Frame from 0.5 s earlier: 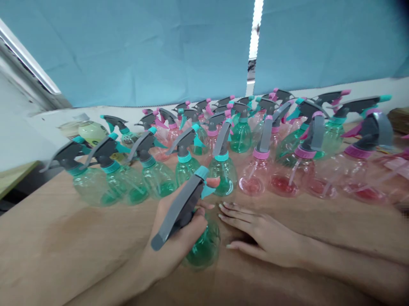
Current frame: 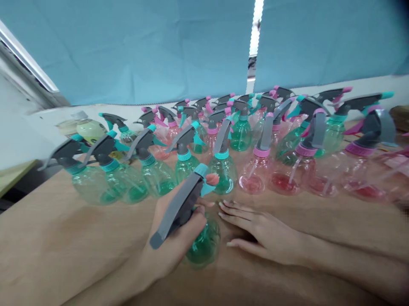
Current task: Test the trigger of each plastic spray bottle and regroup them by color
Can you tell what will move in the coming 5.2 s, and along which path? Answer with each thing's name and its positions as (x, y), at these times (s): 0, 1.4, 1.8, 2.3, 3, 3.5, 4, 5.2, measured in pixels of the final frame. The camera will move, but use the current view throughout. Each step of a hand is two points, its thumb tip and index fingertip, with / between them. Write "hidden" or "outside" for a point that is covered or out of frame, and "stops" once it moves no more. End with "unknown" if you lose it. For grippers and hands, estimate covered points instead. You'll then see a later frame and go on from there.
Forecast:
left hand: (205, 210)/(209, 186) (205, 204)/(206, 182) (206, 198)/(206, 177) (206, 199)/(207, 180) (201, 206)/(209, 193) (199, 207)/(208, 195) stops

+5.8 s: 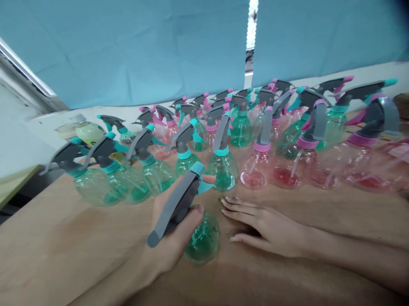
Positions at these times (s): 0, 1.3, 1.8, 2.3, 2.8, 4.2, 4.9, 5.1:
green spray bottle with grey trigger head: (195, 221) (197, 223) (195, 225) (196, 224) (201, 226) hidden (56, 198) (56, 195)
green spray bottle with grey trigger head: (89, 180) (89, 180) (89, 180) (89, 180) (89, 180) (89, 180) (82, 197) (78, 206)
left hand: (203, 205)/(214, 189) (199, 208)/(212, 184) (199, 211)/(206, 205) (203, 203)/(214, 180) (214, 230)/(203, 183) unknown
right hand: (236, 243)/(221, 210) (232, 237)/(219, 212) (233, 236)/(219, 213) (230, 235)/(220, 213) (230, 233)/(218, 214) (66, 212)/(89, 171) (71, 207)/(83, 188) (70, 219)/(82, 197)

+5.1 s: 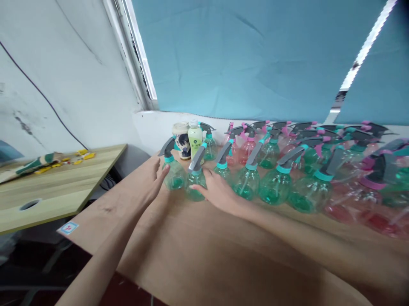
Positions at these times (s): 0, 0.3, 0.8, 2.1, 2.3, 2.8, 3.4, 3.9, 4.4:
green spray bottle with grey trigger head: (196, 178) (193, 192) (221, 229) (292, 216) (291, 215) (291, 212) (293, 212) stops
right hand: (193, 185)/(196, 172) (190, 199)/(194, 181) (222, 249)/(220, 219) (322, 272)/(298, 225) unknown

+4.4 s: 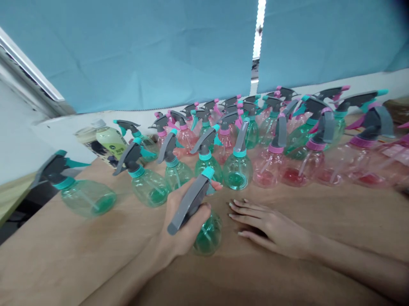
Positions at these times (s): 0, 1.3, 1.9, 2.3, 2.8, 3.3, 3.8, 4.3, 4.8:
left hand: (206, 204)/(219, 185) (208, 202)/(215, 177) (207, 204)/(216, 177) (207, 204)/(218, 181) (206, 206)/(215, 194) unknown

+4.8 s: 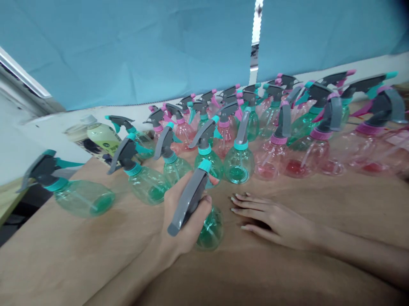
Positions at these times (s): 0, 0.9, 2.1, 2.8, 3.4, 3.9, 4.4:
left hand: (207, 196)/(215, 186) (209, 198)/(217, 177) (208, 195)/(216, 178) (208, 196)/(216, 185) (208, 196)/(215, 190) (207, 194)/(212, 189) (211, 219)/(199, 189)

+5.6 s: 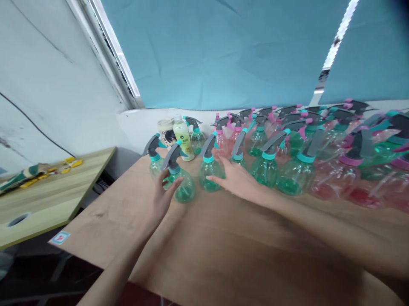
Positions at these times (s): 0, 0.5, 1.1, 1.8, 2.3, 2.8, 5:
green spray bottle with grey trigger head: (180, 179) (183, 174) (186, 168) (185, 166) (183, 166) (184, 162) (184, 162)
green spray bottle with grey trigger head: (210, 168) (209, 168) (210, 179) (231, 198) (231, 198) (241, 211) (301, 204)
right hand: (209, 176)/(215, 155) (201, 173)/(212, 153) (203, 186)/(214, 169) (225, 209)/(234, 184) (225, 210)/(234, 186) (236, 230)/(237, 194) (321, 235)/(300, 204)

